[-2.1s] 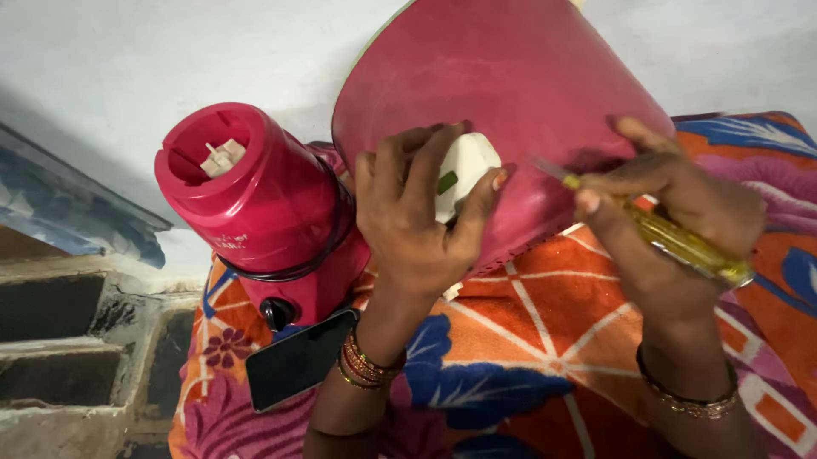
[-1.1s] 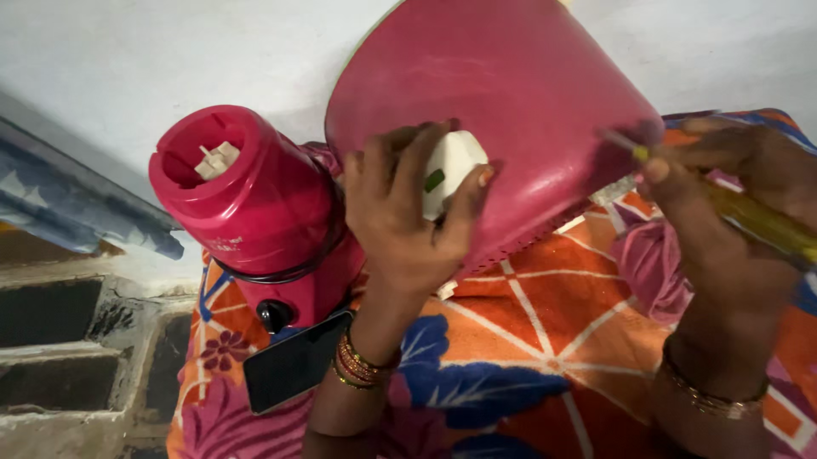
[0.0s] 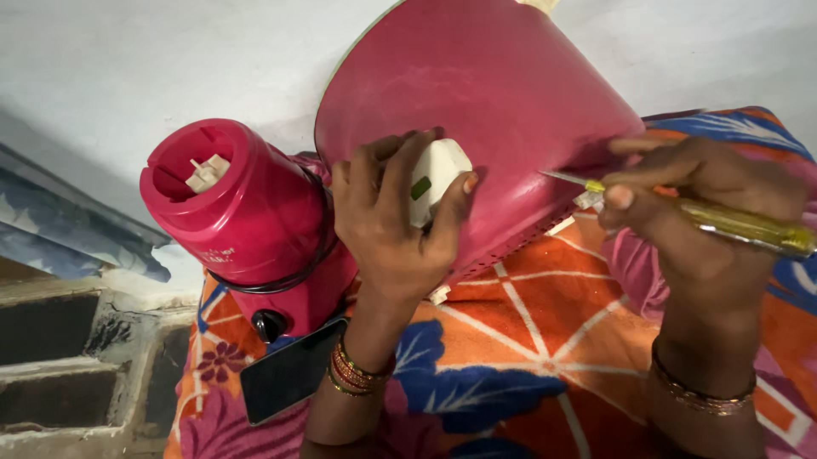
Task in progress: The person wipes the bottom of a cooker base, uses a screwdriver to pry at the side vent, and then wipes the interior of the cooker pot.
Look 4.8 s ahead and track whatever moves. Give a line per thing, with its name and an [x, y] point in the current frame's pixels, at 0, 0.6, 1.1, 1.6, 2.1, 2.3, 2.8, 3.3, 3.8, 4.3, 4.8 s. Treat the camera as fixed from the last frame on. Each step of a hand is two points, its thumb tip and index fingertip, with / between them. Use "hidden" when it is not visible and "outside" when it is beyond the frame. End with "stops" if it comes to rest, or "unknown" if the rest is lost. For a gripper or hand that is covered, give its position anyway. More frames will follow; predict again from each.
yellow screwdriver: [687, 210] [669, 209] [696, 230] [664, 223] [668, 212] [676, 206] [681, 210] [687, 203] [689, 211] [698, 209] [688, 217]
right hand: [626, 156]/[640, 166] [621, 157]/[626, 161] [622, 189]/[637, 188] [600, 176]/[615, 178] [614, 163]/[625, 158] [610, 167]/[622, 167] [607, 175]/[619, 179] [616, 175]/[624, 177] [608, 189]/[616, 198] [623, 182]/[630, 193] [619, 181]/[623, 189]

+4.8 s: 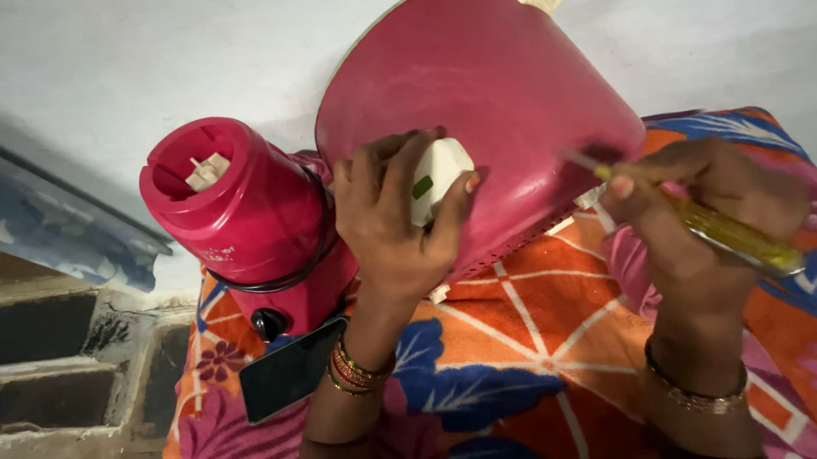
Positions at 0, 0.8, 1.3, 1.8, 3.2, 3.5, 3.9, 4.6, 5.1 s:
yellow screwdriver: [689, 214] [695, 212] [704, 223] [685, 226] [656, 266] [647, 243] [695, 205] [700, 203] [790, 167]
left hand: [476, 171]/[434, 133] [475, 173]/[436, 133] [476, 170]/[434, 132] [469, 167]/[431, 132] [463, 166]/[424, 135] [458, 160]/[416, 132] [459, 161]/[417, 127] stops
right hand: [622, 179]/[625, 187] [625, 164]/[637, 179] [627, 182]/[638, 187] [615, 193]/[618, 199] [575, 233]/[582, 222] [586, 225]/[588, 227] [653, 169]/[656, 171] [643, 187]/[644, 188] [717, 141]/[717, 159]

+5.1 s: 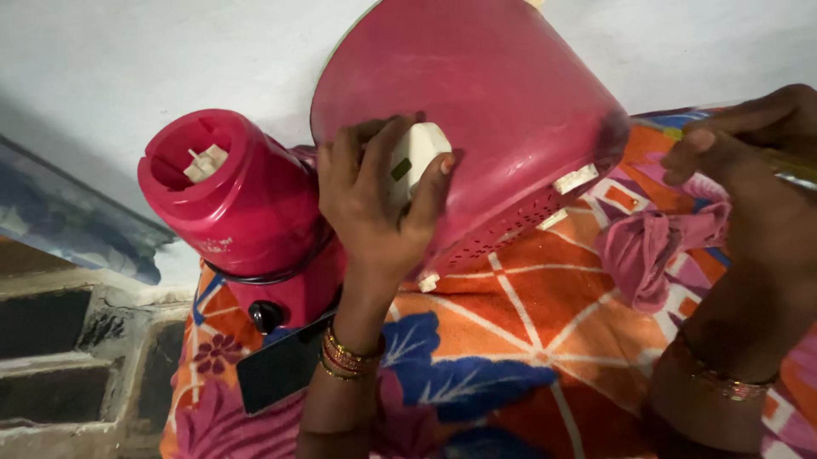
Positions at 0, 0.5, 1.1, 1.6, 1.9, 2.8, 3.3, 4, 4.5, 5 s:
pink rice cooker: [467, 120] [474, 117] [540, 194] [571, 217] [536, 207] [502, 169] [483, 172] [515, 182] stops
yellow screwdriver: [772, 159] [701, 219] [734, 318] [687, 358] [678, 355] [619, 297] [645, 305] [729, 329] [670, 364] [661, 355]
left hand: [446, 154]/[410, 115] [464, 174]/[420, 136] [568, 313]/[531, 258] [512, 348]/[502, 312] [497, 363]/[485, 355] [453, 315]/[439, 299] [545, 369]/[548, 367] [604, 286]/[571, 264] [603, 281]/[573, 270] [601, 274]/[574, 263]
right hand: [703, 133]/[703, 151] [642, 201]/[672, 160] [704, 304]/[723, 261] [651, 345]/[674, 313] [627, 333]/[672, 303] [594, 300]/[609, 268] [636, 283]/[624, 277] [712, 320]/[711, 300] [640, 346]/[655, 332] [650, 326]/[658, 324]

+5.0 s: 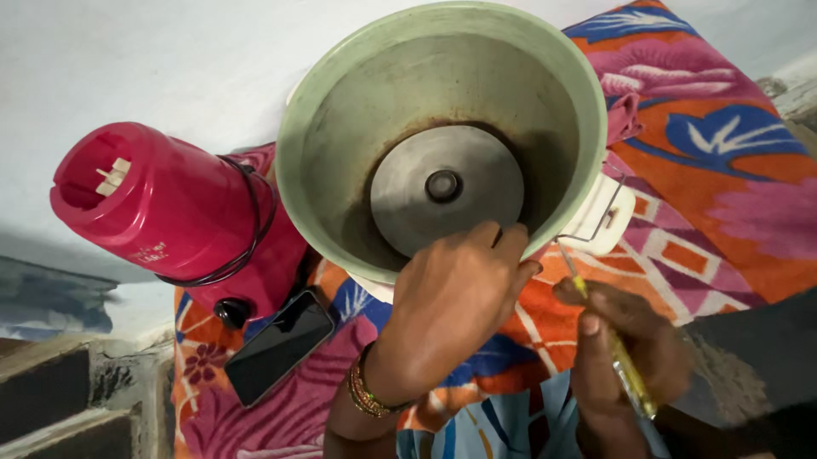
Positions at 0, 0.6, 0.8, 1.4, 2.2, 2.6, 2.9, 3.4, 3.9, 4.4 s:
pink rice cooker: [442, 153] [440, 154] [440, 152] [441, 152] [444, 155] [444, 151] [443, 152] [441, 156] [446, 152] [413, 154]
yellow screwdriver: [610, 338] [598, 346] [591, 341] [605, 342] [608, 340] [602, 344] [607, 342] [590, 354] [625, 339] [549, 269]
left hand: [538, 269]/[508, 261] [536, 265]/[508, 258] [534, 266]/[509, 255] [536, 265]/[510, 257] [540, 268]/[511, 258] [538, 265]/[511, 258] [536, 267]/[508, 257] [536, 267]/[507, 260] [495, 286]/[468, 268] [452, 286]/[436, 268]
right hand: [596, 309]/[605, 302] [575, 317]/[582, 306] [574, 318]/[587, 307] [581, 316]/[590, 301] [589, 306]/[600, 301] [580, 315]/[591, 306] [583, 312]/[594, 300] [567, 319]/[584, 307] [616, 343]/[617, 307] [498, 272]/[558, 217]

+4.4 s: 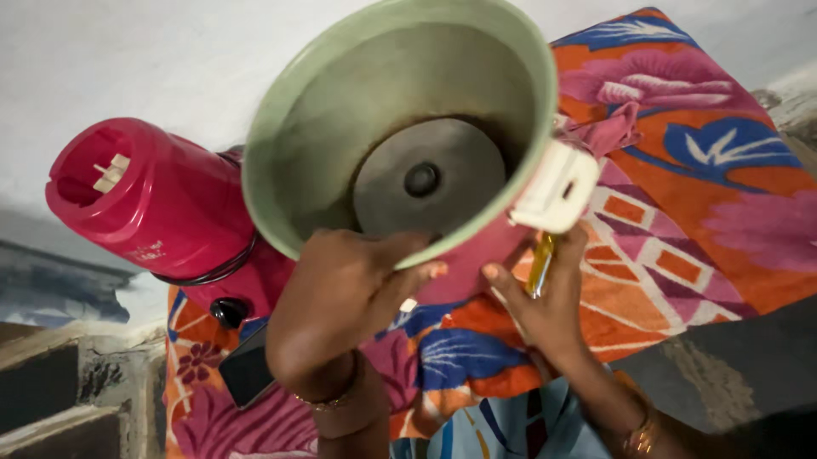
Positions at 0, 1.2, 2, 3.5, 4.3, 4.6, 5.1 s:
pink rice cooker: [408, 147] [383, 155] [391, 141] [384, 92] [381, 71] [377, 72] [374, 70]
yellow screwdriver: [541, 261] [668, 62] [580, 14] [584, 62] [577, 163] [559, 177] [565, 168]
left hand: [443, 269]/[428, 253] [431, 267]/[403, 218] [218, 134]/[205, 109] [370, 103]/[316, 57] [444, 158]/[400, 153] stops
right hand: [491, 264]/[551, 211] [639, 89]/[644, 51] outside/[543, 6] [575, 27]/[555, 28] [523, 136]/[534, 136] [522, 152]/[542, 143] [529, 149]/[549, 137]

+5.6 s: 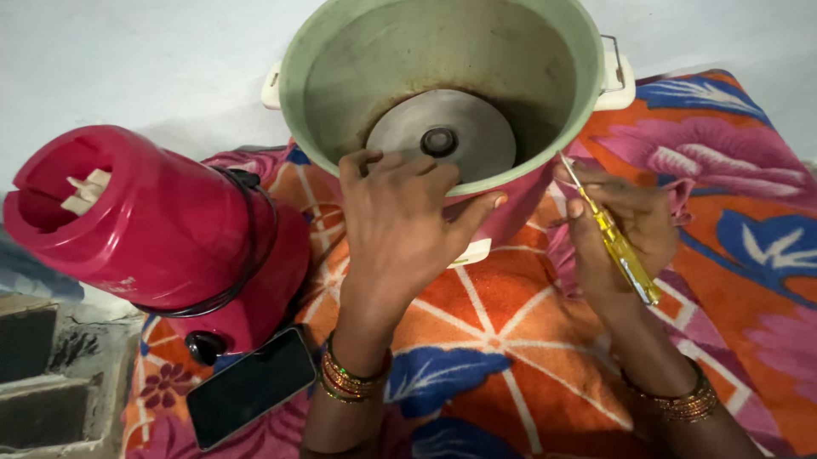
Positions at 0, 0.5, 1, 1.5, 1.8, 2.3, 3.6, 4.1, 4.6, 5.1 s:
yellow screwdriver: [610, 232] [611, 238] [594, 259] [590, 264] [587, 266] [598, 202] [511, 361] stops
pink cloth: [569, 250] [569, 250] [569, 250] [569, 250] [569, 250] [569, 250] [608, 238] [535, 239] [534, 235] [544, 224]
right hand: [574, 203]/[601, 198] [563, 206]/[588, 206] [551, 225]/[571, 225] [562, 209]/[573, 210] [558, 206]/[572, 213] [581, 198]/[580, 208] [631, 175]/[621, 193] [538, 189]/[552, 177] [567, 182]/[559, 160] [569, 184]/[572, 164]

